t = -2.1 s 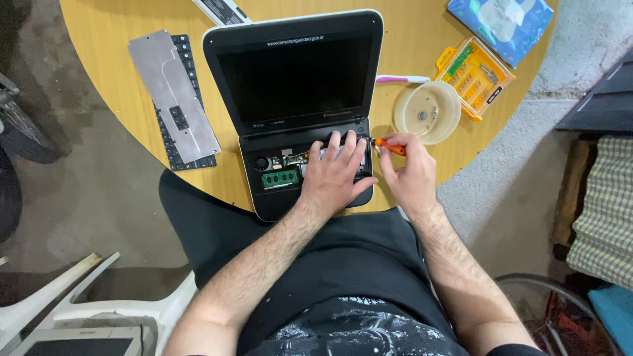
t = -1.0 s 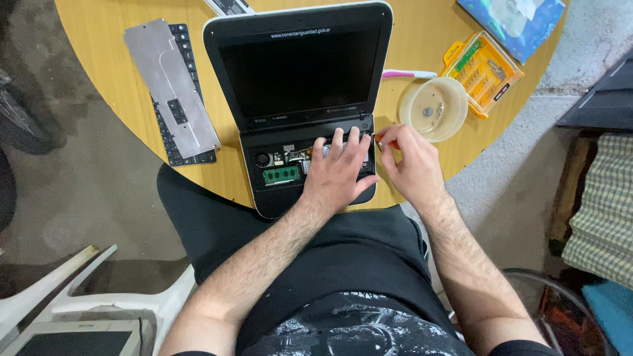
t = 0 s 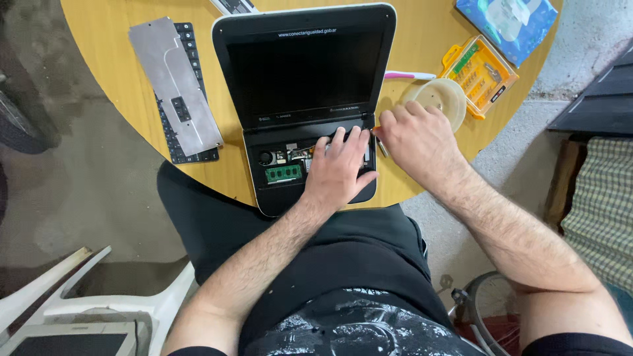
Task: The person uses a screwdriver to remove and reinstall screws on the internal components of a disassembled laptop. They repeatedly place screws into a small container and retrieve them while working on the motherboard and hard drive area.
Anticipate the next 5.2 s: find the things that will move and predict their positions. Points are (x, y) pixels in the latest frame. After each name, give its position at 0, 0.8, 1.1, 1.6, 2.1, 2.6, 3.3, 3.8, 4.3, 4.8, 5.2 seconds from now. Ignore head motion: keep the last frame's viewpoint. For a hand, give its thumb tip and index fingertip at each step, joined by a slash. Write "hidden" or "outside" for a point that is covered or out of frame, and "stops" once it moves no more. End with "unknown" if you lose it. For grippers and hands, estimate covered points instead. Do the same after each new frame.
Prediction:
orange and red screwdriver: (377, 132) (368, 133) hidden hidden hidden hidden hidden (385, 131) (378, 133) (375, 130) (398, 152)
left hand: (377, 175)/(367, 136) (366, 159)/(362, 127) (366, 159)/(361, 129) (365, 155)/(361, 124) (372, 140)/(374, 115) (373, 136)/(374, 110) (372, 135)/(376, 102) (371, 151)/(356, 106) (359, 185)/(352, 126) (359, 185)/(352, 127) (357, 186)/(356, 130)
right hand: (383, 127)/(393, 128) (383, 135)/(384, 137) (376, 133)/(376, 133) (380, 127)/(382, 133) (376, 142)/(389, 131) (382, 137)/(388, 134) (386, 133)/(393, 130) (389, 129)/(401, 129) (384, 137)/(391, 131) (381, 132)/(384, 130) (377, 125)/(374, 130)

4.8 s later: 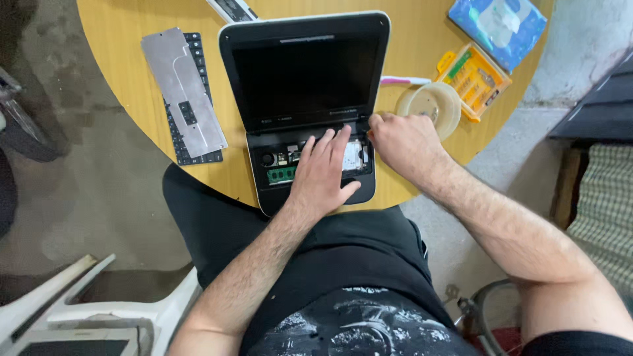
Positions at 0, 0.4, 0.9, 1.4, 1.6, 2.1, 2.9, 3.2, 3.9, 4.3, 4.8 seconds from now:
orange and red screwdriver: (371, 133) (393, 155) (422, 182) (478, 131) (474, 127) (466, 127) (467, 127) (474, 125) (463, 141) (389, 169) (394, 173)
left hand: (356, 187)/(348, 130) (355, 188)/(352, 133) (297, 198)/(278, 172) (284, 200)/(271, 200) (283, 201)/(273, 201) (285, 199)/(276, 199) (284, 197)/(276, 201) (284, 196)/(276, 201) (291, 197)/(283, 200) (363, 190)/(361, 165) (358, 183)/(359, 175)
right hand: (377, 135)/(380, 133) (373, 128)/(371, 134) (405, 185)/(412, 173) (474, 126)/(479, 124) (465, 123)/(469, 123) (458, 124)/(462, 121) (457, 124)/(463, 119) (468, 124)/(471, 118) (472, 139)/(465, 140) (409, 164)/(393, 162) (412, 168)/(395, 167)

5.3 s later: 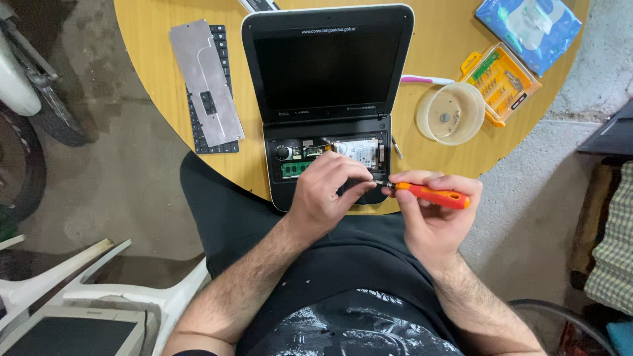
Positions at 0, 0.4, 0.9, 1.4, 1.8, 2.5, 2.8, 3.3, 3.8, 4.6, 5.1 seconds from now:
orange and red screwdriver: (427, 194) (419, 196) (413, 190) (432, 177) (420, 176) (407, 170) (409, 176) (396, 171) (398, 179) stops
left hand: (374, 180)/(372, 177) (371, 180)/(366, 178) (370, 180)/(366, 172) (357, 193)/(353, 185) (372, 198)/(374, 178) (375, 192)/(377, 174) (380, 187)/(383, 168) (390, 173)/(396, 157) (395, 180)/(402, 156) (395, 180)/(398, 160) (395, 180)/(397, 160)
right hand: (397, 189)/(436, 185) (386, 192)/(420, 190) (383, 188)/(410, 184) (413, 172)/(437, 167) (405, 172)/(425, 167) (394, 169)/(411, 164) (392, 170)/(408, 168) (400, 177)/(395, 171) (396, 180)/(403, 179) (396, 180)/(403, 183) (394, 179)/(405, 177)

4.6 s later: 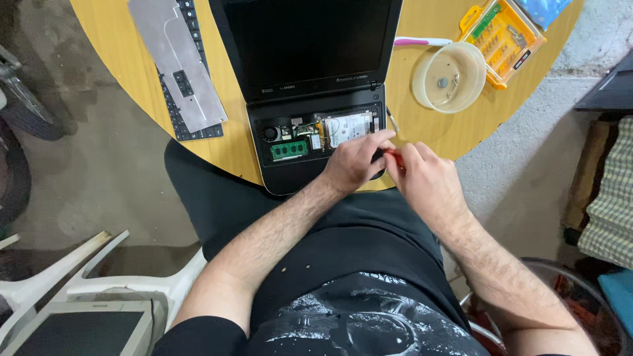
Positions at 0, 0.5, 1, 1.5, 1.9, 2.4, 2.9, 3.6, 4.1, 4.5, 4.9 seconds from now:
orange and red screwdriver: (395, 156) (397, 154) (395, 154) (397, 153) (393, 154) (397, 154) (398, 158) (429, 169) (488, 133) (501, 87) (493, 87)
left hand: (392, 157)/(395, 136) (392, 157)/(394, 136) (393, 158)/(396, 133) (395, 159)/(395, 140) (393, 156)/(395, 135) (392, 157)/(394, 134) (392, 155)/(396, 132) (392, 169)/(392, 166) (374, 177)/(376, 157) (324, 177)/(327, 167) (333, 176)/(333, 174)
right hand: (394, 158)/(402, 160) (391, 156)/(403, 154) (396, 158)/(398, 153) (393, 157)/(403, 153) (387, 162)/(392, 148) (395, 156)/(395, 155) (396, 155)/(395, 154) (426, 169)/(434, 159) (480, 132)/(470, 125) (496, 82)/(508, 75) (486, 81)/(493, 77)

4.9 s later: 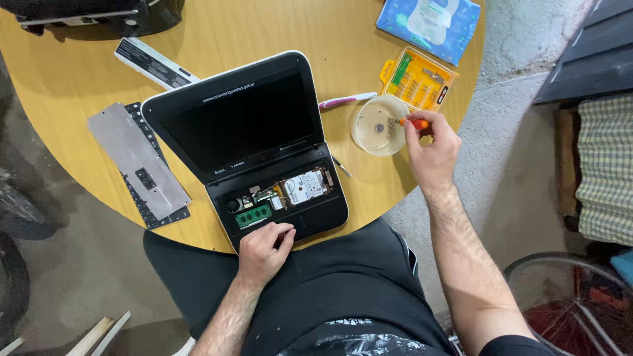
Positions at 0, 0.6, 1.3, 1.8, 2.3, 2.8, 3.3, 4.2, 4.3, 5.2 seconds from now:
orange and red screwdriver: (415, 124) (427, 123) (340, 169) (340, 178) (343, 209) (342, 210) (341, 208) (263, 209) (261, 217) (250, 233)
left hand: (294, 229)/(293, 228) (296, 225)/(294, 226) (307, 212)/(296, 199) (284, 206)/(286, 202) (292, 227)/(291, 220) (296, 220)/(294, 214) (300, 218)/(297, 208) (227, 230)/(215, 217) (232, 233)/(222, 218) (241, 235)/(226, 214)
right hand: (408, 119)/(412, 115) (427, 117)/(437, 111) (344, 154)/(346, 148) (359, 167)/(353, 161) (336, 212)/(362, 198) (335, 211)/(362, 198) (331, 212)/(361, 200) (255, 214)/(264, 198) (254, 222)/(261, 206) (244, 236)/(244, 231)

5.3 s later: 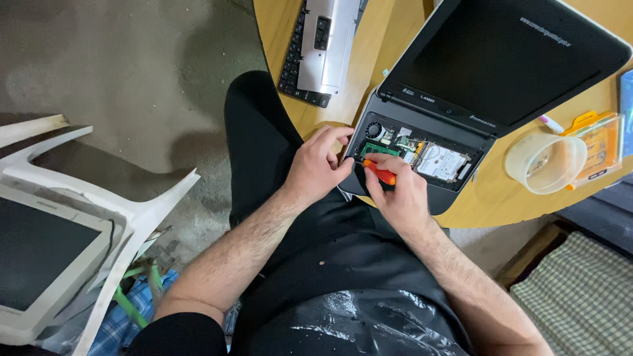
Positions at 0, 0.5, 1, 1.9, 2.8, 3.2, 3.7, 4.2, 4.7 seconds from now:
orange and red screwdriver: (380, 172) (372, 169) (373, 166) (372, 167) (372, 171) (373, 162) (366, 173) (369, 166) (431, 200)
left hand: (348, 162)/(352, 132) (362, 157)/(365, 153) (368, 161)/(367, 151) (368, 167)/(370, 158) (363, 165)/(366, 157) (364, 160)/(368, 154) (359, 163)/(366, 158) (362, 161)/(363, 156) (383, 176)/(389, 176)
right hand: (366, 169)/(379, 167) (361, 169)/(374, 162) (372, 172)/(388, 170) (365, 175)/(369, 166) (363, 176)/(380, 171) (368, 175)/(380, 160) (361, 180)/(369, 176) (365, 176)/(370, 169) (429, 207)/(435, 201)

